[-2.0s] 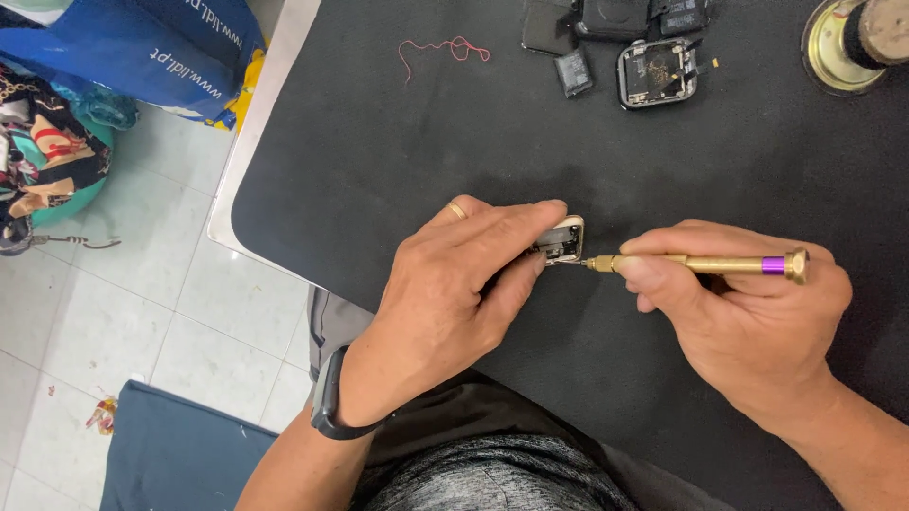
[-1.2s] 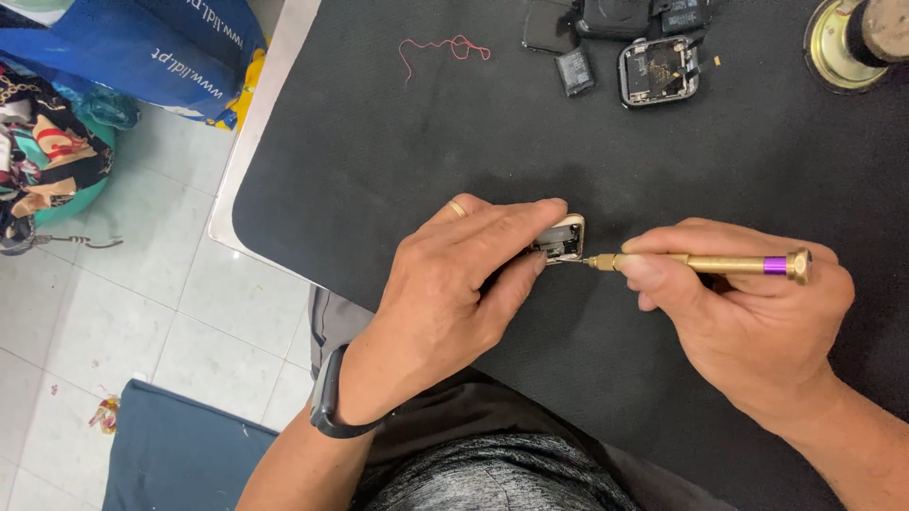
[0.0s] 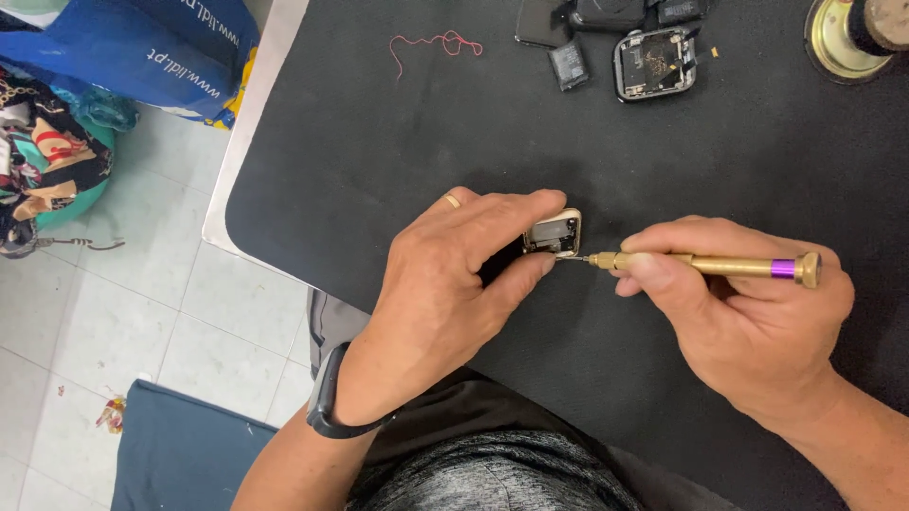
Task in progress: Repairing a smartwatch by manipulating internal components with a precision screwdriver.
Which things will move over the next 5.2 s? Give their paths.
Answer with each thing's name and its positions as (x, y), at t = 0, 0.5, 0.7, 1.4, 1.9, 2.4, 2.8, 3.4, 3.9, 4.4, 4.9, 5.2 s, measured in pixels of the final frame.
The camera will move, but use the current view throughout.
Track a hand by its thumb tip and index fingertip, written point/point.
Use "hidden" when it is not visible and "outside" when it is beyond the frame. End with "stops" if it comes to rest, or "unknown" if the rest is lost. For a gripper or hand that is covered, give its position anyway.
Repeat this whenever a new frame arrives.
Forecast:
gold precision screwdriver with purple band: (702, 265) (717, 252) (717, 253) (706, 266) (712, 266) (704, 270) (694, 268) (695, 263) (695, 264) (707, 262) (718, 239) (760, 211)
left hand: (549, 254)/(557, 200) (549, 251)/(561, 199) (548, 251)/(561, 197) (541, 258)/(554, 208) (524, 246)/(547, 210) (536, 236)/(548, 204) stops
right hand: (636, 249)/(634, 252) (658, 229)/(646, 242) (660, 228)/(648, 241) (656, 247)/(636, 260) (676, 240)/(638, 260) (666, 250)/(640, 247) (653, 250)/(627, 251) (654, 245)/(634, 250) (654, 247)/(635, 247) (669, 245)/(640, 238) (690, 217)/(661, 223) (775, 182)/(712, 198)

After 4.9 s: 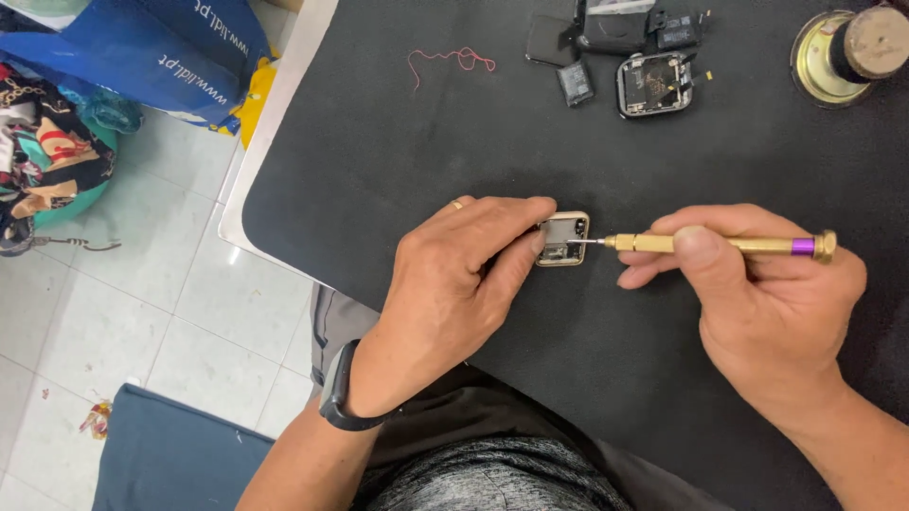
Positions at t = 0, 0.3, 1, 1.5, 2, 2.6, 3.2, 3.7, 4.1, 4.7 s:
gold smartwatch case: (561, 238) (560, 240) (581, 238) (591, 246) (598, 248) (617, 245) (615, 246) (618, 247) (618, 246) (598, 237)
gold precision screwdriver with purple band: (710, 244) (749, 220) (761, 222) (755, 252) (745, 283) (746, 294) (740, 288) (729, 288) (729, 296) (789, 215)
left hand: (539, 235)/(552, 207) (541, 230)/(554, 203) (567, 232)/(577, 212) (571, 271)/(594, 224) (574, 267)/(600, 216) (581, 256)/(615, 232) (583, 259)/(611, 230) (583, 265)/(616, 232) (586, 263)/(617, 233) (609, 282)/(589, 223)
right hand: (685, 223)/(657, 230) (762, 194)/(705, 208) (751, 203)/(715, 215) (734, 223)/(694, 248) (720, 253)/(688, 262) (724, 259)/(693, 274) (714, 256)/(688, 268) (709, 257)/(684, 277) (708, 269)/(682, 280) (791, 196)/(745, 213)

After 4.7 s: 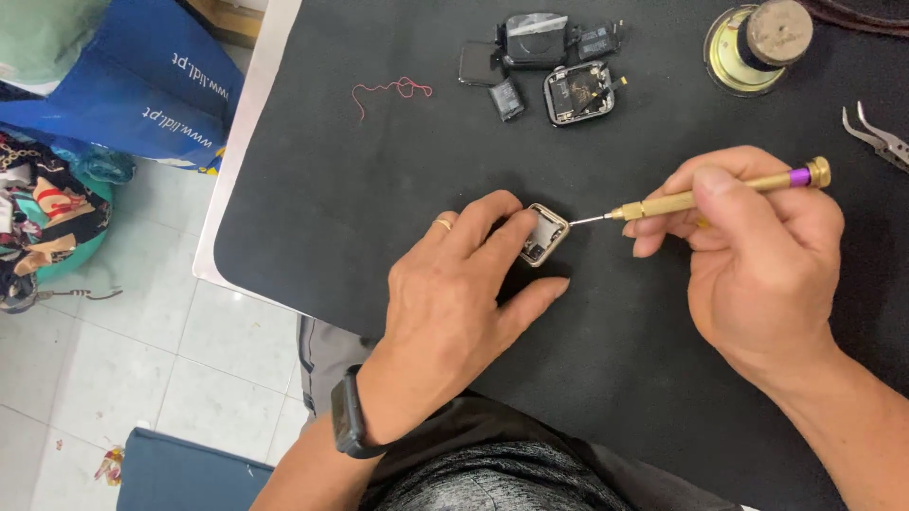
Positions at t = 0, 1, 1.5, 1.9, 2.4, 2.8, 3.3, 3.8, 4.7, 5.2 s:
gold smartwatch case: (540, 234) (537, 253) (537, 254) (540, 260) (544, 260) (542, 256) (541, 254) (541, 253) (550, 255) (550, 255)
left hand: (556, 276)/(528, 222) (546, 277)/(528, 204) (543, 280)/(512, 239) (534, 284)/(522, 242) (535, 286)/(531, 238) (537, 284)/(526, 233) (536, 282)/(523, 233) (538, 276)/(520, 231) (479, 407)/(462, 329) unknown
right hand: (705, 178)/(671, 198) (702, 183)/(670, 201) (702, 196)/(667, 203) (707, 196)/(670, 206) (702, 206)/(664, 209) (702, 202)/(662, 207) (699, 201)/(660, 206) (697, 189)/(659, 209) (700, 184)/(657, 210) (708, 170)/(661, 202)

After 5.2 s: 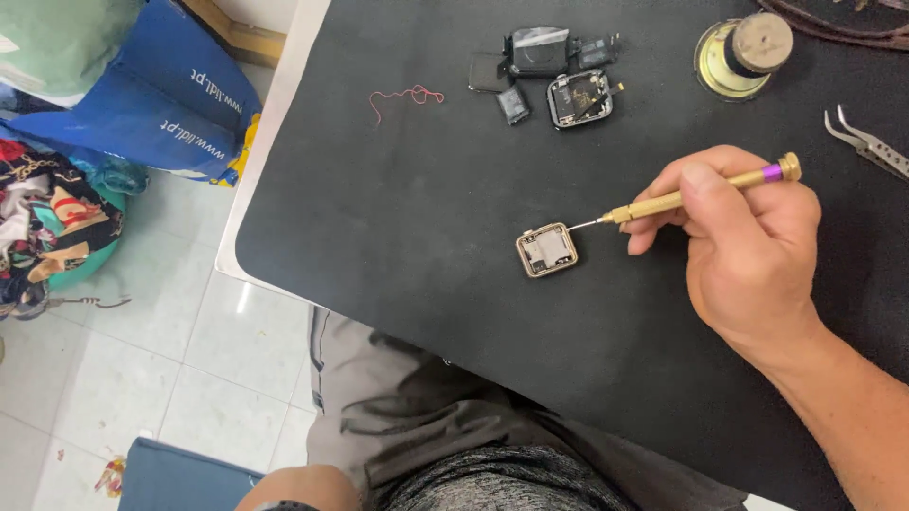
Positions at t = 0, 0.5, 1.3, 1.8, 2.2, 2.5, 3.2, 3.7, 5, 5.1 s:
gold precision screwdriver with purple band: (689, 196) (689, 190) (689, 191) (691, 197) (682, 212) (686, 210) (669, 213) (670, 213) (694, 236) (693, 238)
right hand: (693, 171)/(652, 202) (699, 165)/(654, 201) (696, 153)/(649, 198) (693, 163)/(648, 202) (681, 188)/(640, 207) (681, 188)/(640, 207) (678, 201)/(630, 209) (673, 205)/(627, 212) (672, 246)/(644, 232) (669, 249)/(643, 234)

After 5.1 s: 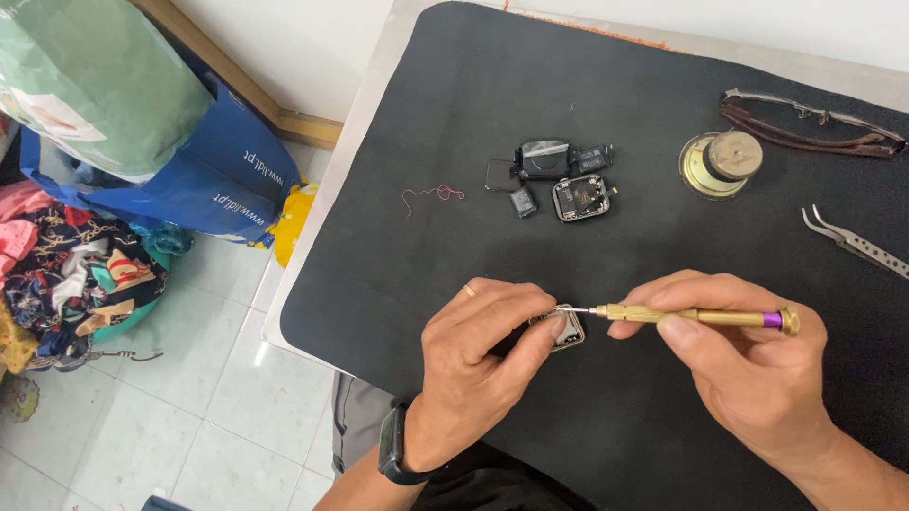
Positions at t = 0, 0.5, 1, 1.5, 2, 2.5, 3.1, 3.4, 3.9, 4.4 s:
gold precision screwdriver with purple band: (689, 317) (689, 320) (692, 310) (691, 305) (693, 293) (695, 283) (676, 342) (681, 363) (662, 381) (646, 380)
left hand: (559, 311)/(556, 313) (547, 311)/(555, 317) (554, 314)/(558, 320) (557, 317)/(561, 318) (564, 316)/(568, 314) (553, 360)/(530, 290) (535, 354)/(537, 303) (528, 347)/(538, 317) (537, 353)/(547, 337) (538, 349)/(549, 334)
right hand: (669, 325)/(644, 311) (665, 331)/(645, 318) (677, 322)/(649, 304) (678, 310)/(644, 301) (678, 292)/(648, 294) (685, 279)/(655, 284) (648, 331)/(633, 331) (651, 352)/(633, 350) (625, 360)/(622, 377) (607, 364)/(611, 373)

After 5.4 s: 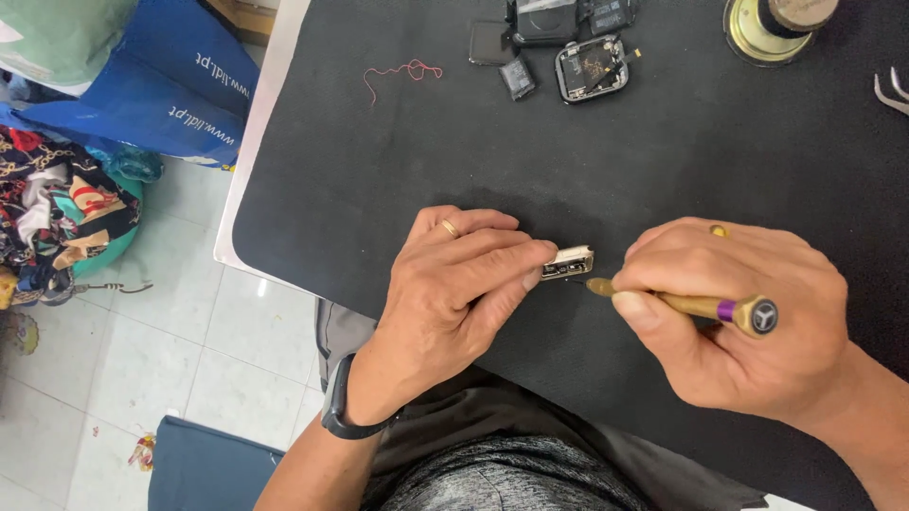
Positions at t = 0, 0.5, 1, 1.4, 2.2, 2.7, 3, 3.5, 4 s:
gold smartwatch case: (565, 263) (566, 262) (580, 264) (539, 261) (506, 258) (497, 268) stops
gold precision screwdriver with purple band: (677, 301) (744, 310) (804, 270) (790, 268) (706, 285) (632, 305) (627, 276) (600, 285) (585, 277)
left hand: (536, 268)/(552, 251) (543, 272)/(556, 253) (566, 256)/(594, 229) (525, 254)/(544, 240) (496, 268)/(497, 257) (482, 285)/(489, 263) (479, 280)/(489, 259) (478, 274)/(483, 258) (477, 269)/(483, 258)
right hand: (628, 281)/(624, 294) (700, 289)/(681, 291) (858, 242)/(785, 259) (837, 238)/(767, 256) (695, 269)/(665, 266) (586, 283)/(589, 306) (571, 259)/(570, 280) (553, 267)/(558, 287) (540, 268)/(552, 282)

